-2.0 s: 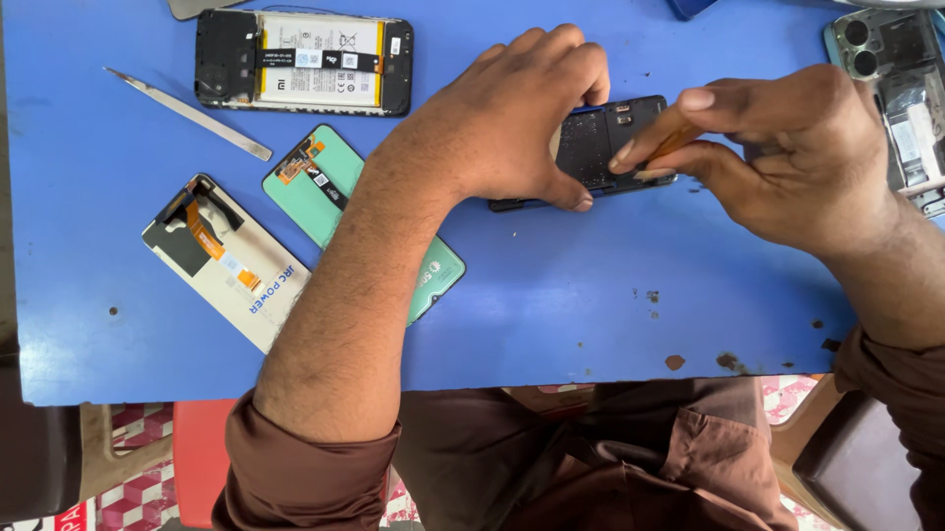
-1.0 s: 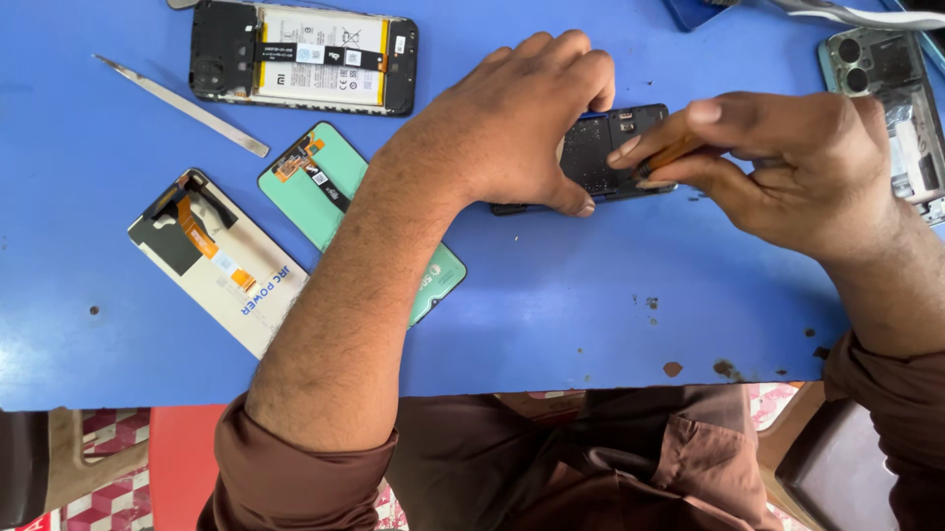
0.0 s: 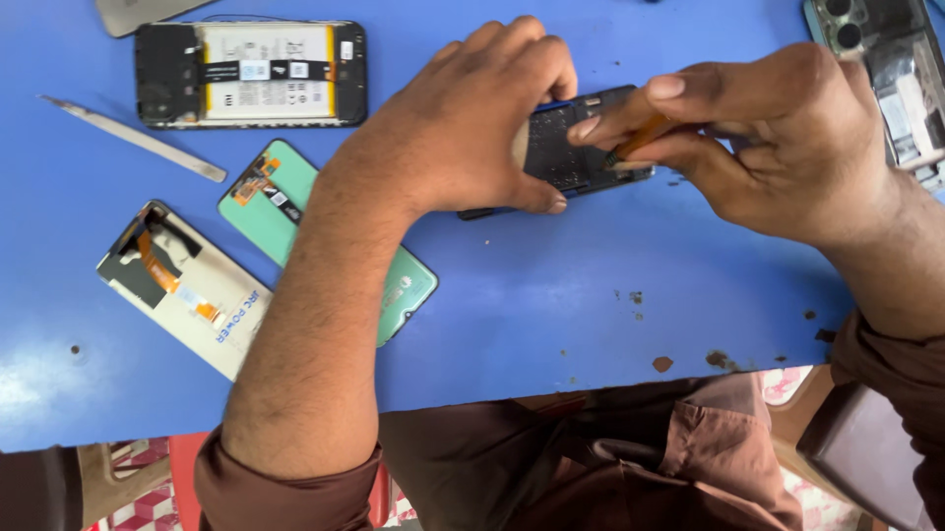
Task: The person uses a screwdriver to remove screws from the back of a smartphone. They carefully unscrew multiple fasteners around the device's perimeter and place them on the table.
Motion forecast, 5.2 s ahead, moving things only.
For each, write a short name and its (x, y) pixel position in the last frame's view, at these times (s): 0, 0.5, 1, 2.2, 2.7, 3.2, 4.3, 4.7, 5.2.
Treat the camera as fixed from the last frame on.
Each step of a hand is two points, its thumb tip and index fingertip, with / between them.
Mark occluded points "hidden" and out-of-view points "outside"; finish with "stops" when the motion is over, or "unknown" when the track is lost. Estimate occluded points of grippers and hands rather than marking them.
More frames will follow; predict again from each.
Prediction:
black smartphone with back cover removed: (569, 152) (565, 145) (558, 147) (567, 142) (571, 138) (566, 141) (573, 165) (578, 177) (579, 179)
orange precision screwdriver: (638, 139) (648, 118) (637, 128) (731, 93) (726, 96) (728, 89) (697, 81) (671, 104) (667, 111)
left hand: (555, 216)/(554, 101) (554, 215)/(558, 92) (550, 214)/(551, 97) (533, 208)/(565, 93) (536, 207)/(567, 90) (535, 201)/(566, 88) (497, 182)/(585, 104) (519, 156)/(602, 125) (519, 155)/(603, 123)
right hand: (636, 155)/(640, 74) (625, 135)/(679, 82) (615, 161)/(661, 94) (762, 64)/(762, 68) (748, 69)/(745, 69) (769, 64)/(750, 70) (719, 71)/(703, 81) (703, 79)/(686, 93) (697, 71)/(682, 89)

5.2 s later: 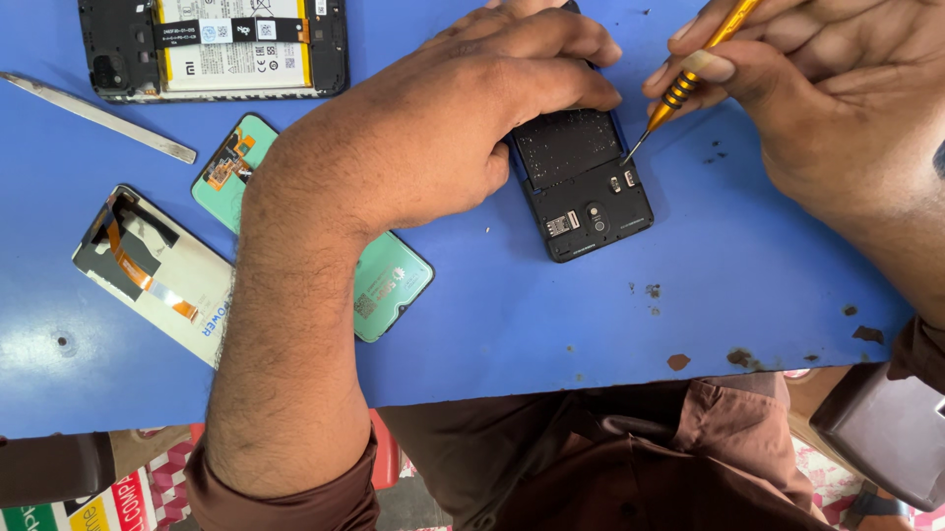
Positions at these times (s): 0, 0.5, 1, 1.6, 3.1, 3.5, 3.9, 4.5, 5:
orange precision screwdriver: (685, 84) (686, 81) (693, 76) (690, 82) (700, 91) (696, 92) (693, 114) (673, 117) (679, 105)
left hand: (507, 137)/(606, 98) (502, 134)/(604, 98) (507, 133)/(605, 97) (510, 134)/(605, 96) (521, 143)/(604, 89) (521, 143)/(603, 87) (519, 144)/(604, 92) (492, 146)/(605, 93) (484, 140)/(603, 91)
right hand: (725, 33)/(705, 56) (726, 31)/(700, 50) (735, 30)/(711, 53) (731, 46)/(721, 59) (707, 78)/(708, 70) (698, 85)/(706, 73) (691, 114)/(720, 64) (651, 155)/(688, 57) (661, 139)/(701, 29)

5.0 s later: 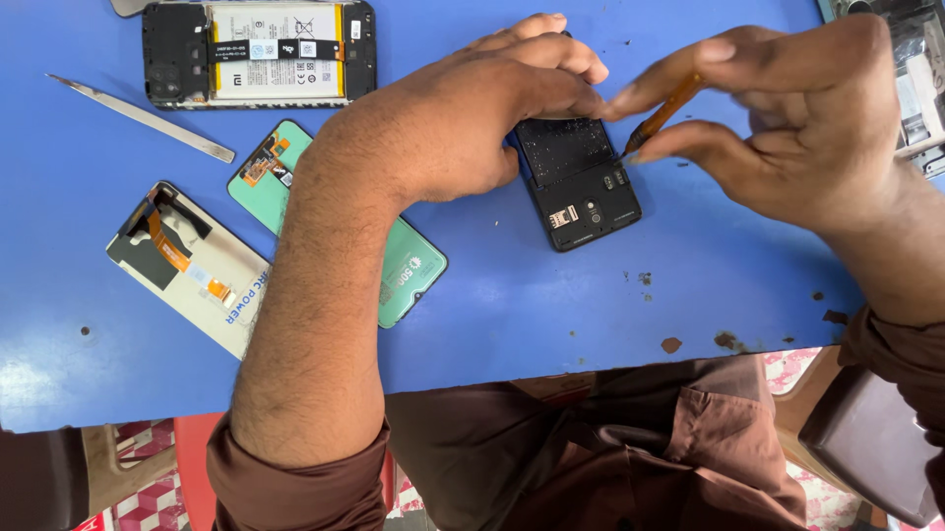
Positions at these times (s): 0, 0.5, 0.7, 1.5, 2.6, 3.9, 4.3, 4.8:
black smartphone with back cover removed: (573, 165) (575, 168) (576, 166) (576, 168) (574, 167) (586, 182) (505, 185) (451, 41)
orange precision screwdriver: (664, 114) (663, 122) (658, 126) (656, 141) (652, 153) (675, 121) (736, 137) hidden
left hand: (495, 152)/(598, 109) (499, 157)/(601, 109) (493, 160)/(599, 112) (499, 164)/(601, 111) (523, 162)/(599, 110) (520, 173)/(614, 113) (468, 120)/(525, 90) (482, 54)/(510, 50)
right hand: (650, 144)/(679, 51) (636, 166)/(685, 80) (627, 169)/(679, 74) (631, 162)/(693, 77) (634, 154)/(696, 99) (672, 149)/(699, 88) (724, 177)/(735, 99) (638, 166)/(655, 125)

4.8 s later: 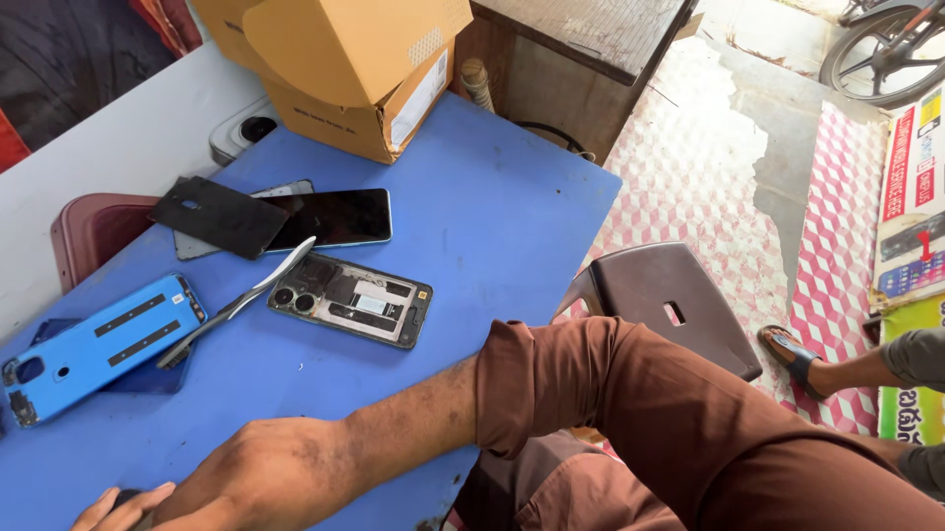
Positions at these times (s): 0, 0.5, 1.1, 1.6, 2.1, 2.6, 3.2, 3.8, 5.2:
black smartphone with back cover removed: (130, 504) (254, 520) outside outside outside outside outside outside outside
orange precision screwdriver: hidden hidden (216, 384) (245, 406) (228, 434) (238, 428) (273, 420) (251, 442) (299, 430)
left hand: (165, 483)/(191, 452) (160, 506)/(182, 458) outside/(180, 526) outside/(156, 524) outside/(147, 529) outside/(143, 526) outside/(143, 528) outside/(144, 528) outside
right hand: outside outside (207, 356)/(216, 363) (250, 401)/(262, 398) (236, 444)/(233, 426) (246, 438)/(246, 424) (271, 417)/(268, 421) (264, 432)/(265, 437) (299, 447)/(283, 448)

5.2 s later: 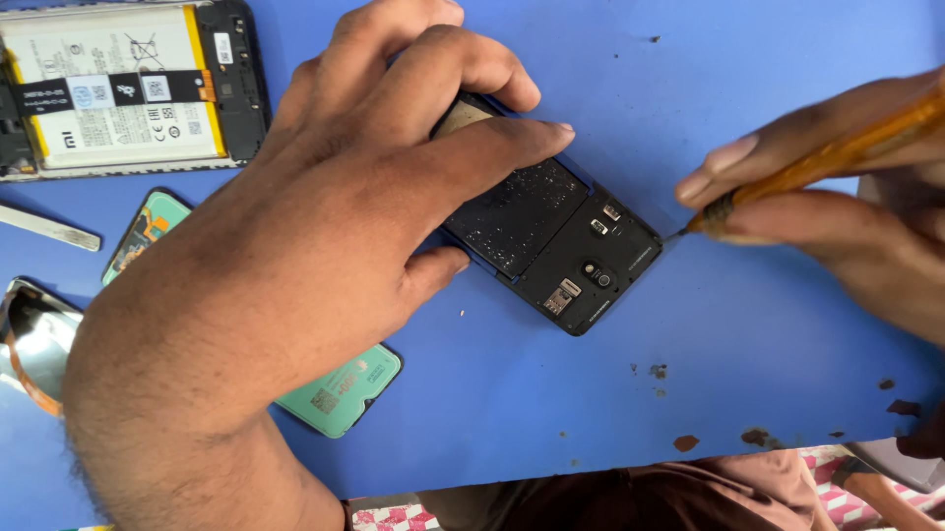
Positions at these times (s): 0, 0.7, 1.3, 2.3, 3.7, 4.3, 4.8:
black smartphone with back cover removed: (540, 229) (539, 231) (541, 230) (536, 229) (574, 303) stops
orange precision screwdriver: (790, 177) (794, 194) (798, 195) (807, 169) (907, 27) outside outside
left hand: (465, 282)/(562, 149) (466, 281)/(558, 151) (458, 281)/(556, 147) (475, 286)/(554, 143) (690, 174)/(668, 172) (721, 74)/(724, 71) (697, 56)/(715, 43)
right hand: (746, 194)/(724, 167) (759, 211)/(738, 169) (753, 214)/(727, 178) (797, 157)/(779, 140) outside/(932, 50) outside outside

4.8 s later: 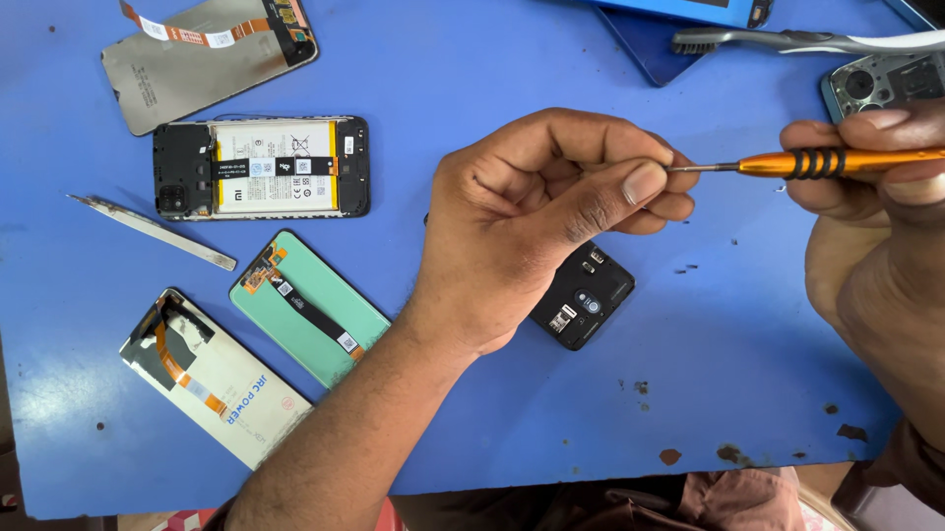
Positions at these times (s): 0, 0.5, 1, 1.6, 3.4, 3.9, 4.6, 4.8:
black smartphone with back cover removed: (579, 295) (579, 295) (579, 295) (579, 295) (556, 283) stops
orange precision screwdriver: (820, 164) (831, 158) (819, 159) (809, 164) (736, 245) (724, 248) (717, 259) (716, 261)
left hand: (631, 178)/(643, 173) (632, 181)/(640, 181) (647, 195)/(644, 186) (664, 205)/(657, 202) (563, 177)/(546, 181) (563, 180)/(546, 178) (575, 178)/(543, 184) (575, 178)/(540, 185)
right hand: (897, 173)/(868, 178) (908, 174)/(878, 182) (901, 169)/(853, 169) (864, 179)/(823, 186) (704, 261)/(701, 249) (691, 265)/(691, 247) (666, 264)/(669, 242) (663, 270)/(667, 247)

